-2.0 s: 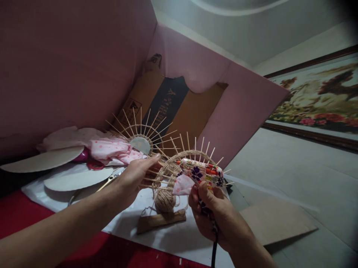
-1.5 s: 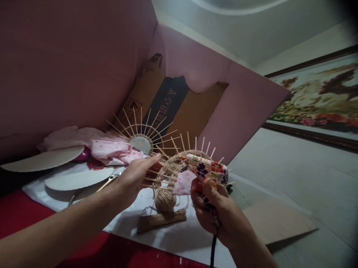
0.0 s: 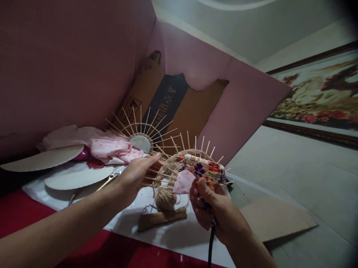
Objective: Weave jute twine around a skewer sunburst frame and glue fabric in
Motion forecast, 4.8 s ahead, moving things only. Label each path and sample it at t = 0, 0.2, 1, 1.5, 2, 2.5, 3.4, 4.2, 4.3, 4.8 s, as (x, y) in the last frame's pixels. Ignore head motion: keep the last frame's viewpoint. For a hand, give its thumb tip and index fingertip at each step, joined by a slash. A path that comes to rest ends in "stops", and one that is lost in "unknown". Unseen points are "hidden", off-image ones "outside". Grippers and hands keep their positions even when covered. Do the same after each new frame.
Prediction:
floral-patterned hot glue gun: (204, 169) (204, 167) (216, 176) (203, 183) (197, 186) stops
skewer and twine sunburst frame with pink fabric center: (186, 179) (186, 179) (185, 181) (185, 186) (185, 188) stops
left hand: (164, 154)/(166, 169) (163, 154)/(166, 169) (166, 161)/(164, 170) (165, 163)/(165, 173) (166, 164)/(168, 176) (165, 165)/(168, 177) stops
right hand: (198, 178)/(198, 195) (200, 176)/(194, 187) (220, 181)/(202, 183) (202, 186)/(195, 199) (194, 192)/(191, 203) (193, 190)/(190, 200) (191, 192)/(190, 202) (192, 191)/(190, 196) stops

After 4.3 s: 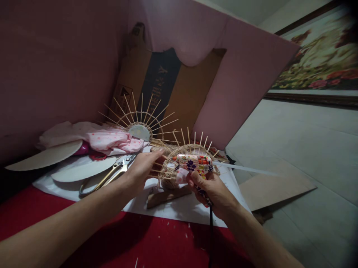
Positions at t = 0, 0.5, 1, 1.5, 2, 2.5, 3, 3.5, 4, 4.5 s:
right hand: (190, 170)/(191, 174) (192, 168)/(193, 175) (191, 171)/(196, 177) (189, 170)/(190, 175) (190, 170)/(192, 176) (190, 171)/(194, 175) (188, 172)/(197, 178) (191, 170)/(190, 173) (194, 168)/(185, 167) (190, 171)/(187, 175)

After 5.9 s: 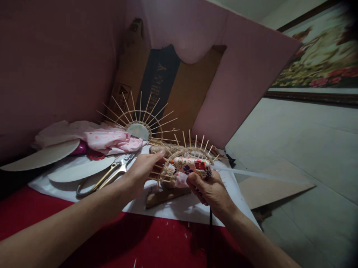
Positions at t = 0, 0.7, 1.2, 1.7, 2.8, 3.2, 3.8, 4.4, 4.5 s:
right hand: (188, 170)/(194, 182) (188, 170)/(196, 186) (189, 169)/(191, 185) (189, 169)/(191, 180) (189, 168)/(191, 181) (191, 168)/(195, 186) (195, 166)/(190, 177) (190, 169)/(195, 184) (191, 168)/(195, 184)

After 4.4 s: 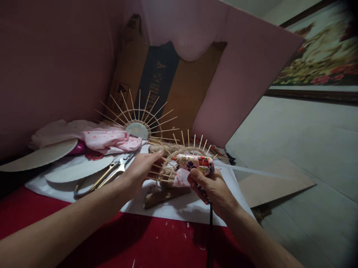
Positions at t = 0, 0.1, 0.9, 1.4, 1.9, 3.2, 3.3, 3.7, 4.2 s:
right hand: (189, 168)/(194, 184) (190, 168)/(194, 184) (200, 165)/(190, 173) (198, 167)/(191, 177) (193, 166)/(188, 174) (188, 169)/(191, 181) (187, 169)/(189, 182) (186, 170)/(196, 186) (188, 170)/(194, 182)

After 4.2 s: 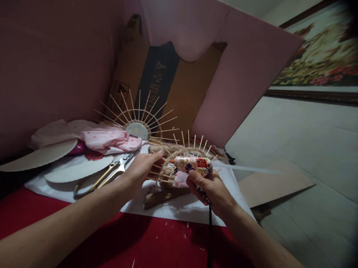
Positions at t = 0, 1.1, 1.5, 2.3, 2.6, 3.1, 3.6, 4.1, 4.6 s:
right hand: (187, 170)/(194, 183) (189, 169)/(190, 180) (188, 169)/(194, 184) (189, 168)/(190, 182) (188, 170)/(193, 185) (193, 163)/(188, 173) (198, 166)/(186, 172) (192, 170)/(186, 174) (189, 170)/(196, 183)

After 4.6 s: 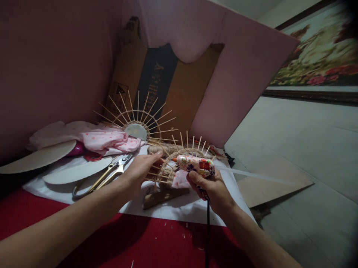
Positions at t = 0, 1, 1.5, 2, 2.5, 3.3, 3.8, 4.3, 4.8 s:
right hand: (188, 170)/(195, 183) (186, 175)/(185, 177) (186, 176)/(186, 178) (187, 174)/(183, 182) (193, 168)/(185, 173) (192, 167)/(187, 181) (187, 172)/(194, 190) (182, 176)/(180, 174) (180, 178)/(178, 172)

